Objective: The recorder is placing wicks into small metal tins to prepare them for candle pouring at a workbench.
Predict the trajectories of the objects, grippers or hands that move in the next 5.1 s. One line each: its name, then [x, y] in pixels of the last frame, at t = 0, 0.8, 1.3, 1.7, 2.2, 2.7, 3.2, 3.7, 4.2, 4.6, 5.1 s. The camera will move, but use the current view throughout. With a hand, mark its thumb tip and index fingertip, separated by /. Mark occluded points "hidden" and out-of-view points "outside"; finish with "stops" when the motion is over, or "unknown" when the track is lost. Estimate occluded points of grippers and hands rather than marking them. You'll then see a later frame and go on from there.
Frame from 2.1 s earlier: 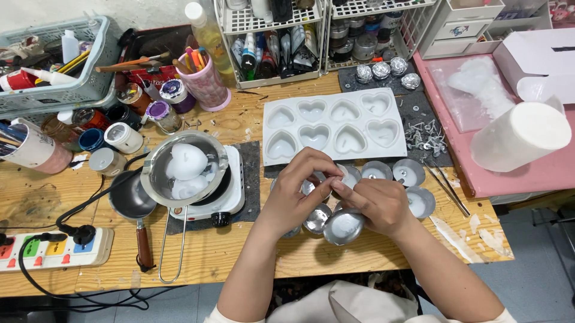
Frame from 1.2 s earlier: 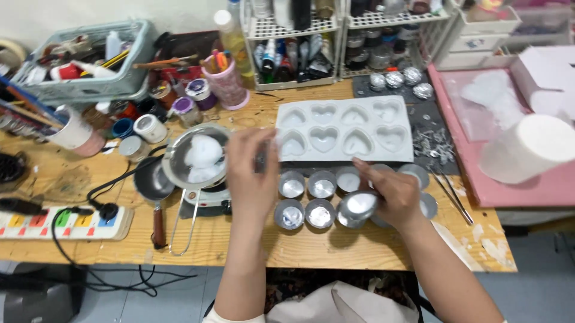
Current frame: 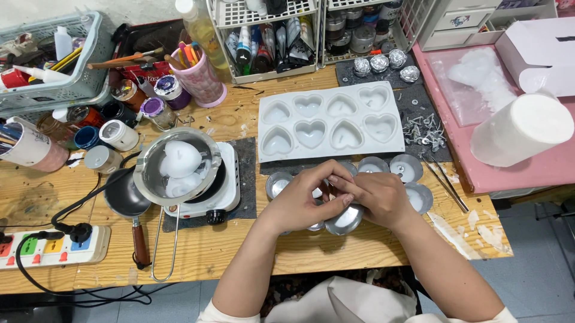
metal spoon: [344, 218] [343, 216] [369, 200] [461, 197] [441, 211] [427, 207] [385, 187] [341, 169] [329, 164] [323, 173] [311, 174]
small round metal tin: [417, 198] [417, 198] [417, 198] [417, 198] [412, 205] [384, 204] [335, 178] [325, 171] [316, 168] [311, 160] [311, 160]
left hand: [350, 202]/[349, 184] [342, 188]/[347, 183] [322, 158]/[329, 153] [320, 162]/[322, 156] [333, 179]/[331, 171] [361, 228]/[368, 183] [350, 202]/[338, 156] [342, 186]/[327, 149] [329, 185]/[319, 149] [329, 179]/[310, 142] [330, 181]/[313, 147]
right hand: [342, 197]/[334, 178] [344, 197]/[335, 179] [360, 180]/[358, 153] [440, 192]/[443, 178] [427, 209]/[429, 208] [411, 206]/[408, 196] [386, 198]/[384, 191] [358, 180]/[357, 171] [344, 172]/[348, 167] [331, 184]/[337, 169] [324, 177]/[315, 160]

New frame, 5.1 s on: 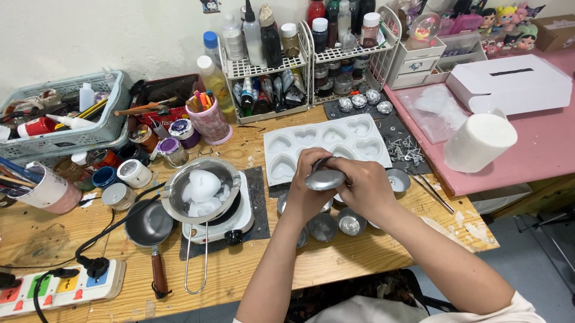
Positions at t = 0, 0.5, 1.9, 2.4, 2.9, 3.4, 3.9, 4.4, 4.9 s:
metal spoon: [325, 179] [346, 171] hidden hidden hidden hidden hidden hidden [318, 180]
small round metal tin: [323, 168] [319, 168] [314, 174] [310, 176] [306, 177] [309, 178] [310, 180] [306, 177] [305, 179]
left hand: [341, 185]/[327, 154] [340, 182]/[316, 149] [290, 161]/[311, 159] [292, 159]/[313, 162] [292, 162]/[310, 164] [293, 163]/[313, 166] [297, 164]/[312, 168] [290, 162]/[311, 163] [286, 165]/[308, 163]
right hand: [336, 180]/[328, 166] [358, 178]/[361, 156] [342, 176]/[331, 155] [340, 180]/[329, 159] [331, 178]/[325, 167] [334, 177]/[328, 165] [333, 181]/[324, 170] [331, 176]/[329, 170] [322, 190]/[321, 178]

